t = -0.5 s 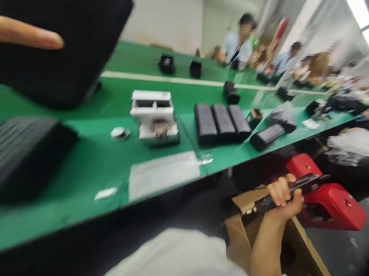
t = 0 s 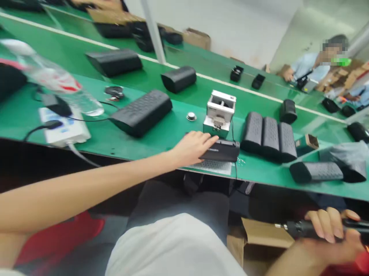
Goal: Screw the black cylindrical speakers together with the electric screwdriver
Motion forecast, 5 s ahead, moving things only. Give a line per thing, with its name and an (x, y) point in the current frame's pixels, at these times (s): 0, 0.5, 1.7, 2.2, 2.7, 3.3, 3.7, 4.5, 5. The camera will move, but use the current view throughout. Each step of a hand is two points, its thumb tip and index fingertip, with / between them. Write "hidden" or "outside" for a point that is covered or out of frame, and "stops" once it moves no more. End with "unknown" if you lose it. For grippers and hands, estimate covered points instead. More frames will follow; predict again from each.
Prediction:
black cylindrical speaker with mesh grille: (219, 150) (208, 160) (205, 159) (218, 161) (208, 155) (208, 163) stops
black electric screwdriver: (329, 228) hidden hidden hidden (169, 77) (204, 45) (234, 52) (228, 63) (192, 71)
left hand: (201, 160)/(215, 139) (186, 171)/(185, 137) (193, 175)/(188, 139) (200, 184)/(200, 147) (196, 176)/(197, 147) (190, 174)/(190, 143) stops

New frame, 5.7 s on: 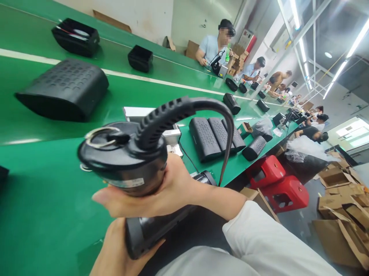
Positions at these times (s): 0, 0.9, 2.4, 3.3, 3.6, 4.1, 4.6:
black cylindrical speaker with mesh grille: (167, 221) (180, 206) (178, 207) (181, 199) (179, 205) stops
black electric screwdriver: (128, 163) (196, 90) (230, 136) (223, 139) (221, 140) (217, 134) (184, 94)
left hand: (156, 232)/(142, 219) (160, 233)/(139, 204) (157, 234)/(133, 206) (164, 234)/(140, 203) (158, 232)/(139, 202) (160, 232)/(141, 202) (161, 230)/(142, 202)
right hand: (86, 209)/(119, 189) (142, 88)/(175, 91) (209, 131)/(223, 123) unknown

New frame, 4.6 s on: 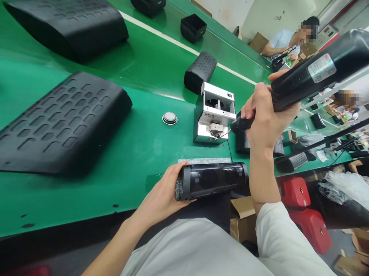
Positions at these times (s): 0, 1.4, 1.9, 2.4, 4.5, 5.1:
black electric screwdriver: (300, 83) (294, 148) (352, 138) (293, 81) (326, 203) (299, 87)
right hand: (271, 53)/(270, 81) (277, 141)/(276, 148) (309, 131)/(315, 123) (270, 65)/(263, 79) unknown

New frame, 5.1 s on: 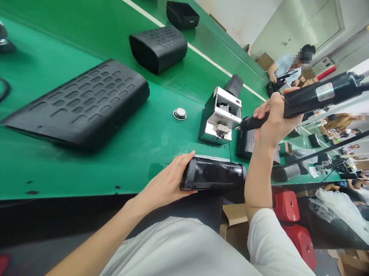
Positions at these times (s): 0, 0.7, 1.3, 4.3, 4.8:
black electric screwdriver: (300, 102) (296, 103) (328, 173) hidden (328, 126)
right hand: (276, 92)/(283, 95) (280, 85)/(277, 97) outside/(357, 165) unknown

